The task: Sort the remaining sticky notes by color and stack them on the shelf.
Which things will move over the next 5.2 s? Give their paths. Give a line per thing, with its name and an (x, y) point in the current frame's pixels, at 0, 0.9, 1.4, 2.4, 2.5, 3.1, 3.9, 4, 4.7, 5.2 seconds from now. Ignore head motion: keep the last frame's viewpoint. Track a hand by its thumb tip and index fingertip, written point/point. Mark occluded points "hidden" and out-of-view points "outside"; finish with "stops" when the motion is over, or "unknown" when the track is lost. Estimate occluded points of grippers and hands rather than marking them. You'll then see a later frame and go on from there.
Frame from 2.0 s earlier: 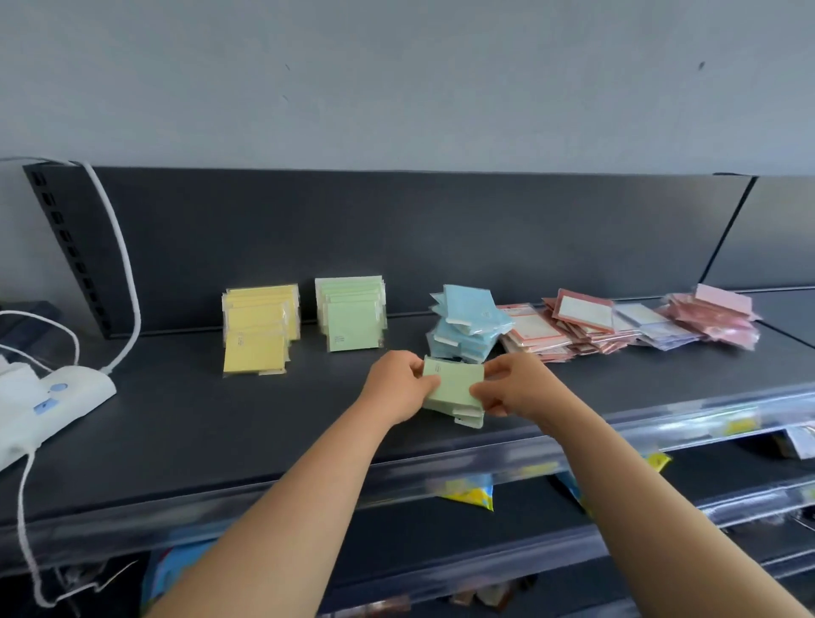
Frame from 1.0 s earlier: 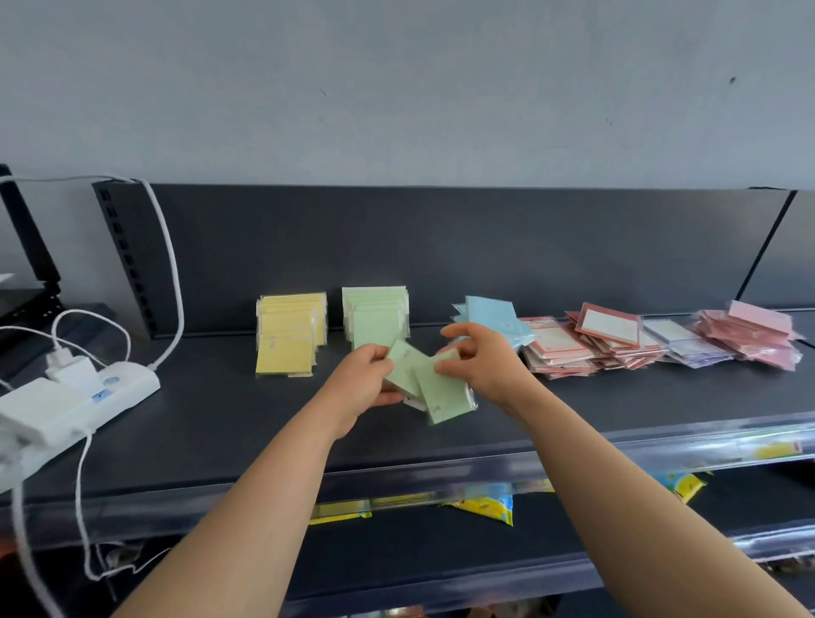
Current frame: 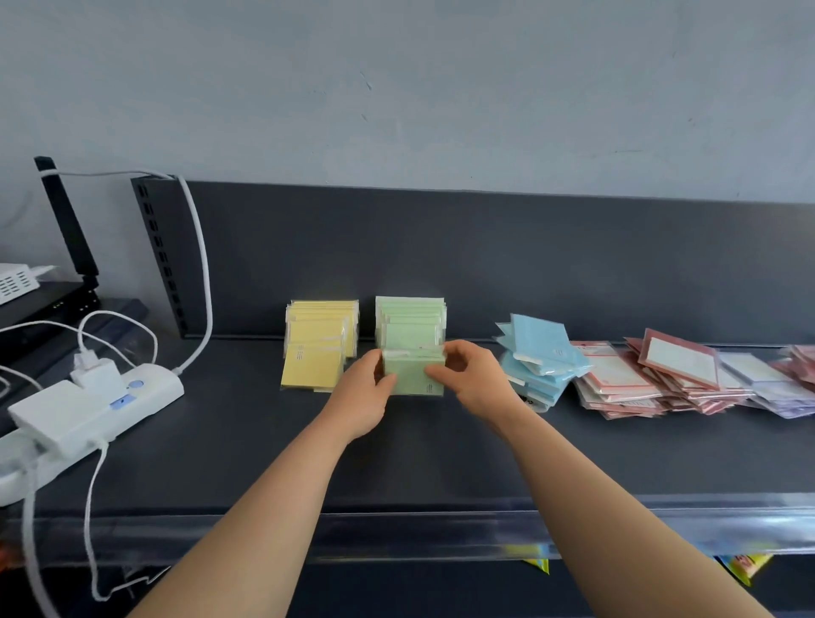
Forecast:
stack of large blue sticky note packs: (541, 357) (541, 357) (541, 357) (541, 357) (541, 357) (544, 354) (515, 387) (513, 386) (481, 410) (467, 416)
left hand: (393, 370)/(397, 352) (392, 370)/(384, 351) (394, 377)/(388, 360) (413, 339)/(405, 318) (439, 341)/(430, 321) (534, 329)/(517, 354) (505, 380)/(489, 390) (506, 384)/(485, 378) (465, 413)/(438, 402) (452, 421)/(434, 408)
right hand: (429, 368)/(430, 355) (424, 371)/(437, 345) (425, 383)/(426, 364) (475, 356)/(478, 329) (516, 351)/(516, 328) (559, 353)/(588, 366) (529, 392)/(533, 379) (527, 393)/(528, 372) (519, 423)/(522, 399) (506, 423)/(505, 407)

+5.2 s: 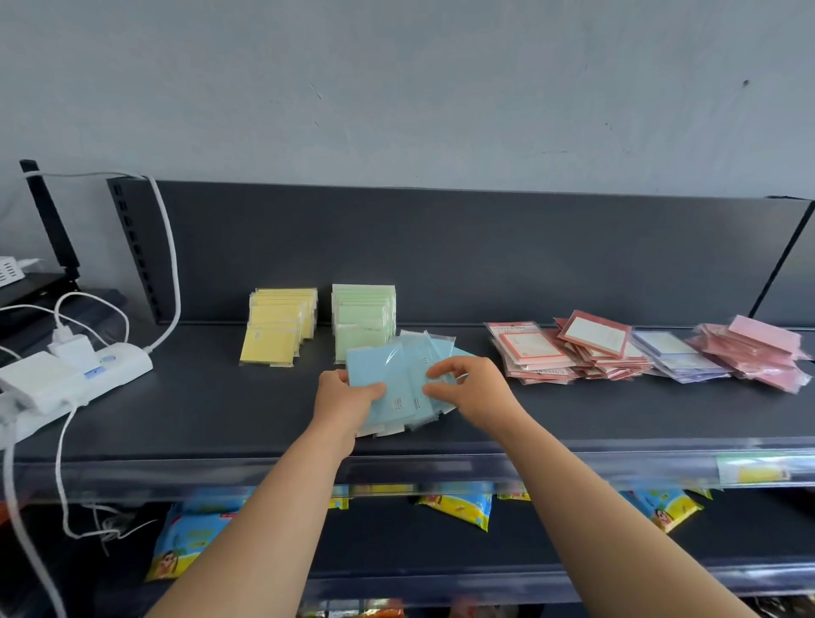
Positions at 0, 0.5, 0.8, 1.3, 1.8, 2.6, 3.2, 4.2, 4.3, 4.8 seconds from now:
stack of large blue sticky note packs: (396, 381) (383, 380) (386, 382) (390, 388) (367, 388) (348, 353) (434, 360) (450, 296) (451, 301) (447, 304)
left hand: (384, 387)/(371, 377) (371, 379)/(358, 359) (371, 382)/(366, 362) (371, 391)/(347, 366) (329, 391)/(316, 375) (341, 355)/(343, 314) (408, 351)/(405, 345) (421, 305)/(419, 288) (419, 307)/(420, 294) (416, 312)/(412, 306)
right hand: (427, 385)/(429, 373) (433, 375)/(433, 372) (426, 371)/(422, 362) (433, 390)/(449, 372) (427, 396)/(446, 408) (482, 320)/(478, 330) (455, 321)/(451, 322) (465, 293)/(462, 282) (467, 302)/(462, 290) (463, 315)/(471, 293)

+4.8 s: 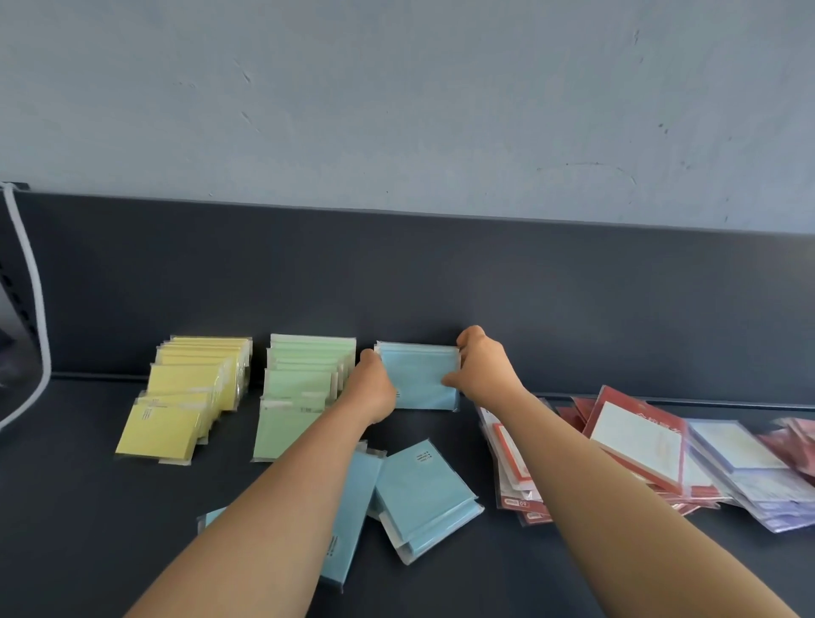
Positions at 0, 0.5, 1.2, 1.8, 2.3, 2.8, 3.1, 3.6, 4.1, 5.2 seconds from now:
stack of large blue sticky note packs: (419, 376) (422, 392) (429, 409) (424, 375) (419, 364) (419, 376) (418, 378) (417, 372) (417, 375) (405, 371)
large blue sticky note pack: (352, 512) (352, 512) (352, 512) (352, 512) (352, 512) (352, 512) (352, 512) (352, 512) (352, 512) (315, 526)
bunch of square blue sticky note packs: (425, 494) (425, 494) (425, 494) (425, 494) (425, 494) (425, 494) (425, 494) (425, 494) (425, 494) (405, 555)
left hand: (378, 381)/(375, 367) (388, 376)/(374, 365) (404, 411)/(381, 378) (383, 374)/(384, 357) (373, 366)/(377, 359) (375, 383)/(379, 371) (379, 387)/(372, 372) (380, 389)/(374, 368) (390, 376)/(373, 362) (310, 549)/(287, 476)
right hand: (447, 381)/(459, 349) (445, 389)/(459, 355) (452, 406)/(463, 373) (447, 376)/(466, 358) (449, 366)/(456, 348) (448, 388)/(459, 359) (451, 401)/(460, 375) (448, 401)/(459, 377) (449, 396)/(463, 372) (375, 542)/(418, 481)

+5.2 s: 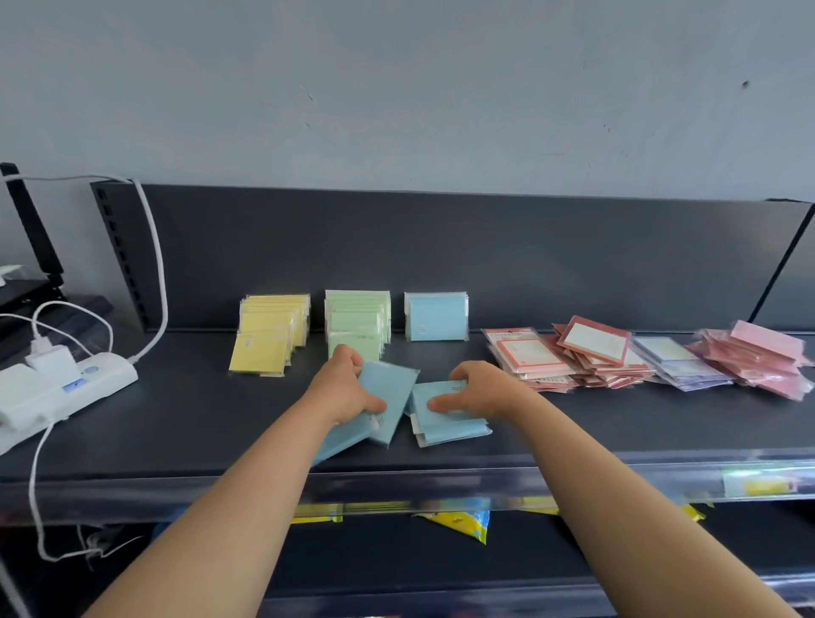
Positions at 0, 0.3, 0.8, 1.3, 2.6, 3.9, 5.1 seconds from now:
large blue sticky note pack: (387, 396) (387, 377) (437, 319) (439, 323) (439, 310) stops
bunch of square blue sticky note packs: (447, 413) (447, 412) (447, 412) (447, 412) (447, 412) (513, 380) (424, 385)
left hand: (387, 407)/(363, 369) (385, 381)/(366, 342) (412, 331)/(396, 313) (404, 319)/(410, 316) (409, 322)/(395, 292) (447, 421)/(416, 421) (338, 427)/(312, 384)
right hand: (428, 402)/(449, 375) (431, 385)/(447, 353) (467, 315)/(461, 304) (473, 317)/(476, 311) (455, 332)/(463, 301) (538, 371)/(533, 368) (436, 374)/(429, 372)

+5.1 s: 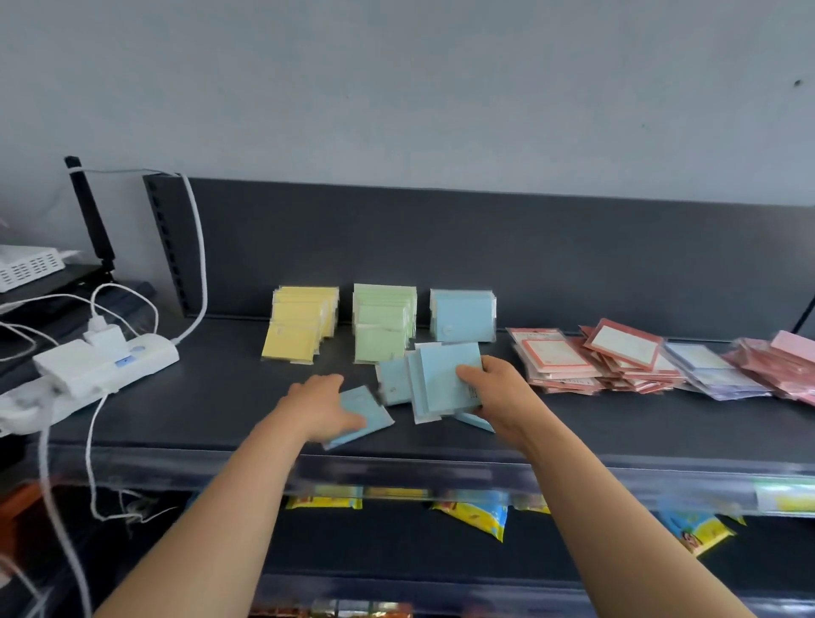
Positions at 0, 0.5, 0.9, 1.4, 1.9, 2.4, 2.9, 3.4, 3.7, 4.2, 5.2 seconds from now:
bunch of square blue sticky note packs: (447, 378) (456, 355) (470, 346) (486, 317) (481, 305) (481, 308) (468, 331) (463, 328) (465, 330) (468, 328) (468, 313)
square blue sticky note pack: (357, 415) (365, 359) (421, 353) (456, 346) (467, 310) (452, 295) hidden hidden hidden hidden hidden
small blue sticky note packs: (474, 420) (474, 420) (474, 420) (474, 420) (474, 420) (474, 420) (474, 420) (474, 420) (474, 420) (474, 420) (480, 396)
left hand: (362, 415)/(338, 373) (343, 347)/(348, 335) (404, 343)/(403, 327) (440, 335)/(456, 321) (465, 305)/(450, 285) (459, 295)/(451, 306) (449, 334)/(435, 322) (450, 337)/(439, 325) (450, 339)/(442, 326) (454, 334)/(440, 320) (411, 406)/(393, 374)
right hand: (460, 368)/(452, 366) (470, 357)/(463, 344) (479, 349)/(478, 349) (498, 325)/(500, 316) (487, 317)/(499, 301) (497, 319)/(489, 297) (494, 329)/(494, 317) (487, 329)/(491, 320) (488, 337)/(490, 328) (491, 332)/(494, 314) (483, 433)/(478, 366)

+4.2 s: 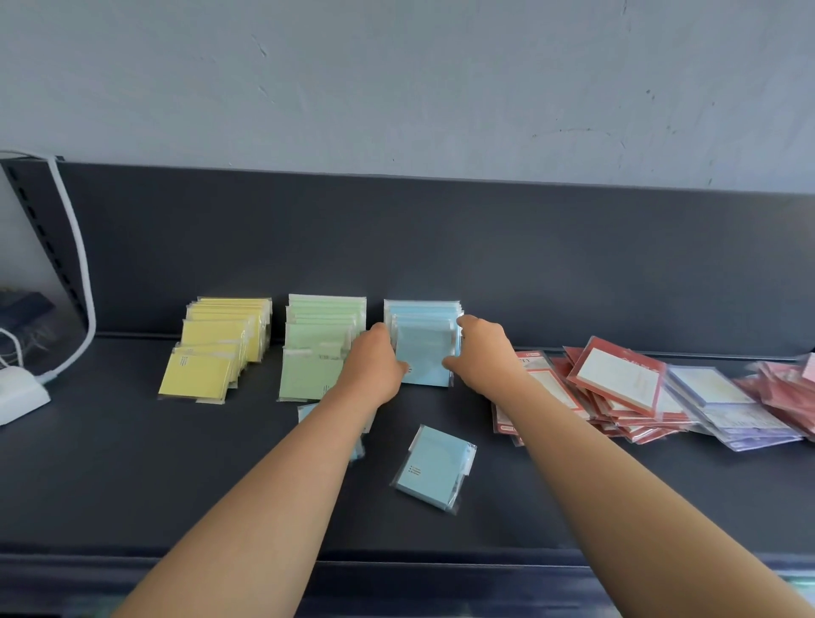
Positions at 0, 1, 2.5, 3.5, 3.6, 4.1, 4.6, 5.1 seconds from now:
bunch of square blue sticky note packs: (424, 354) (422, 335) stops
small blue sticky note packs: (434, 468) (427, 457) (420, 373) (413, 366) stops
small blue sticky note packs: (309, 415) (344, 430) (360, 442) (350, 430) (352, 433) (402, 397) (419, 386) (421, 385)
left hand: (407, 360)/(390, 343) (339, 468)/(323, 419) (398, 371)/(388, 370) (356, 431)/(317, 413) (357, 443)/(319, 429) (394, 406)/(386, 393) (395, 391)/(387, 394) (403, 383)/(386, 362)
right hand: (454, 357)/(460, 333) (429, 511)/(428, 412) (444, 374)/(449, 350) (418, 402)/(427, 373) (411, 420)/(421, 394) (410, 428)/(416, 410) (455, 391)/(456, 375) (447, 387)/(462, 364)

